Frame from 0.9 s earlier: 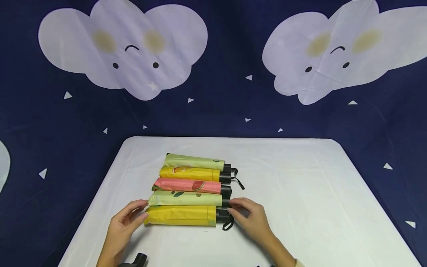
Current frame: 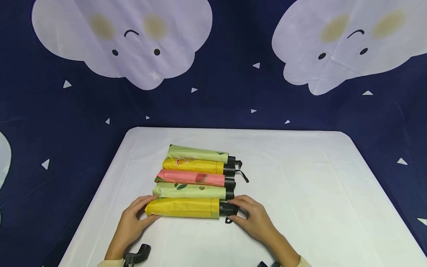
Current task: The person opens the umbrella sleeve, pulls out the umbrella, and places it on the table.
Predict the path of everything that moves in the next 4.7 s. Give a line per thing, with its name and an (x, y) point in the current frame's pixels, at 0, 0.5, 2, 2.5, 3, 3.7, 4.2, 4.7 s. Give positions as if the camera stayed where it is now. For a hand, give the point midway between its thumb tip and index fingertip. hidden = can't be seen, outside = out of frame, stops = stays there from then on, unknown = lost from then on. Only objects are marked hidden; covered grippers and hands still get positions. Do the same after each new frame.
yellow umbrella sleeve: (183, 208) (182, 208) (225, 204) (224, 207) (219, 207) (210, 209) (198, 210) (192, 213)
black folded umbrella with yellow tip: (228, 209) (229, 208) (284, 211) (286, 215) (284, 214) (281, 215) (278, 215) (277, 216)
left hand: (158, 207) (158, 208) (205, 204) (203, 207) (198, 206) (190, 206) (178, 207) (170, 211)
right hand: (228, 211) (231, 208) (277, 209) (279, 213) (283, 213) (288, 215) (294, 216) (298, 217)

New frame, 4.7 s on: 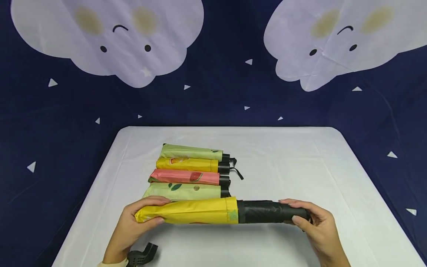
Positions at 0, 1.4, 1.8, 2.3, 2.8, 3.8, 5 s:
yellow umbrella sleeve: (187, 211) (165, 214) (172, 218) (175, 219) (176, 217) (182, 216) (182, 216)
black folded umbrella with yellow tip: (272, 212) (281, 216) (284, 222) (283, 220) (282, 220) (275, 216) (275, 216)
left hand: (164, 211) (143, 217) (151, 218) (157, 220) (155, 216) (157, 189) (160, 195)
right hand: (293, 212) (324, 220) (322, 224) (318, 223) (320, 219) (226, 192) (222, 196)

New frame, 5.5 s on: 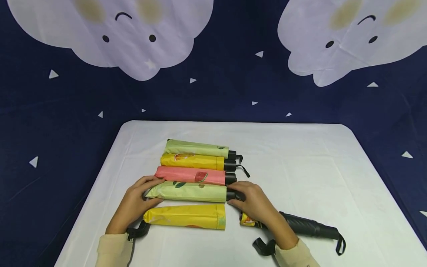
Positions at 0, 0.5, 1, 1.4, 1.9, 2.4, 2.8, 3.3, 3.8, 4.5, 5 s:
light green umbrella sleeve with leaf print: (187, 192) (187, 192) (188, 191) (211, 199) (229, 209) (229, 213) (224, 212) (220, 209) (216, 209) (205, 207) (197, 206)
black folded umbrella with yellow-orange tip: (234, 194) (234, 193) (238, 190) (274, 202) (290, 216) (291, 221) (287, 219) (285, 216) (282, 216) stops
left hand: (163, 191) (162, 191) (159, 193) (176, 196) (200, 207) (201, 210) (196, 210) (192, 209) (188, 210) (177, 208) (169, 208)
right hand: (227, 195) (228, 193) (238, 191) (271, 203) (283, 214) (282, 219) (280, 218) (279, 216) (280, 216) (291, 215) (297, 214)

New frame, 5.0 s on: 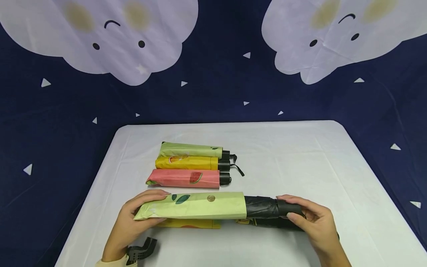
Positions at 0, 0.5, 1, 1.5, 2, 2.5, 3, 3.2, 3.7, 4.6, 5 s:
light green umbrella sleeve with leaf print: (191, 205) (185, 204) (180, 203) (173, 196) (174, 195) (181, 196) (182, 197) stops
black folded umbrella with yellow-orange tip: (274, 208) (279, 204) (286, 203) (287, 202) (286, 198) (280, 192) (278, 192) (279, 194) (273, 201) stops
left hand: (163, 208) (157, 207) (151, 204) (146, 198) (149, 197) (159, 197) (160, 198) (160, 198) (154, 193) (152, 170) (159, 174)
right hand: (288, 208) (302, 206) (311, 207) (321, 205) (322, 203) (314, 202) (309, 203) (308, 203) (310, 200) (230, 167) (222, 177)

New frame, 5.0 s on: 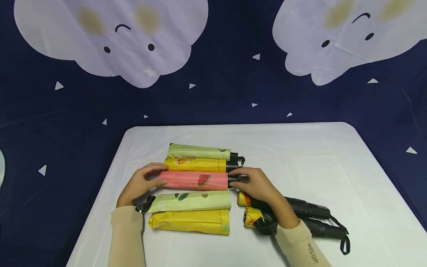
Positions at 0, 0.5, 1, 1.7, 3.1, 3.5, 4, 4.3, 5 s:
pink watermelon-print umbrella sleeve: (192, 180) (192, 179) (192, 180) (197, 170) (215, 168) (217, 168) (214, 169) (211, 168) (202, 168)
black folded umbrella with pink tip: (234, 180) (235, 180) (235, 181) (245, 167) (270, 165) (272, 167) (275, 168) stops
left hand: (167, 176) (169, 179) (170, 179) (169, 170) (188, 168) (190, 168) (188, 168) (185, 168) (175, 167)
right hand: (231, 179) (231, 181) (230, 181) (244, 165) (264, 166) (269, 168) (278, 168) (283, 168) (294, 169)

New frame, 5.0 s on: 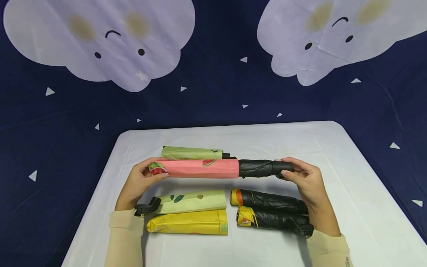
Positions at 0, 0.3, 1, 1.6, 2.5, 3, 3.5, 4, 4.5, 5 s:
pink watermelon-print umbrella sleeve: (194, 168) (189, 168) (185, 169) (181, 172) (186, 183) stops
black folded umbrella with pink tip: (266, 168) (267, 169) (271, 172) (276, 174) (273, 182) (271, 185) stops
left hand: (167, 168) (163, 168) (159, 169) (156, 173) (164, 183) (164, 184) (155, 160) (161, 161) (165, 167) (168, 170)
right hand: (283, 166) (290, 167) (305, 172) (318, 175) (309, 183) (305, 183) (288, 169) (232, 159) (223, 164) (223, 170)

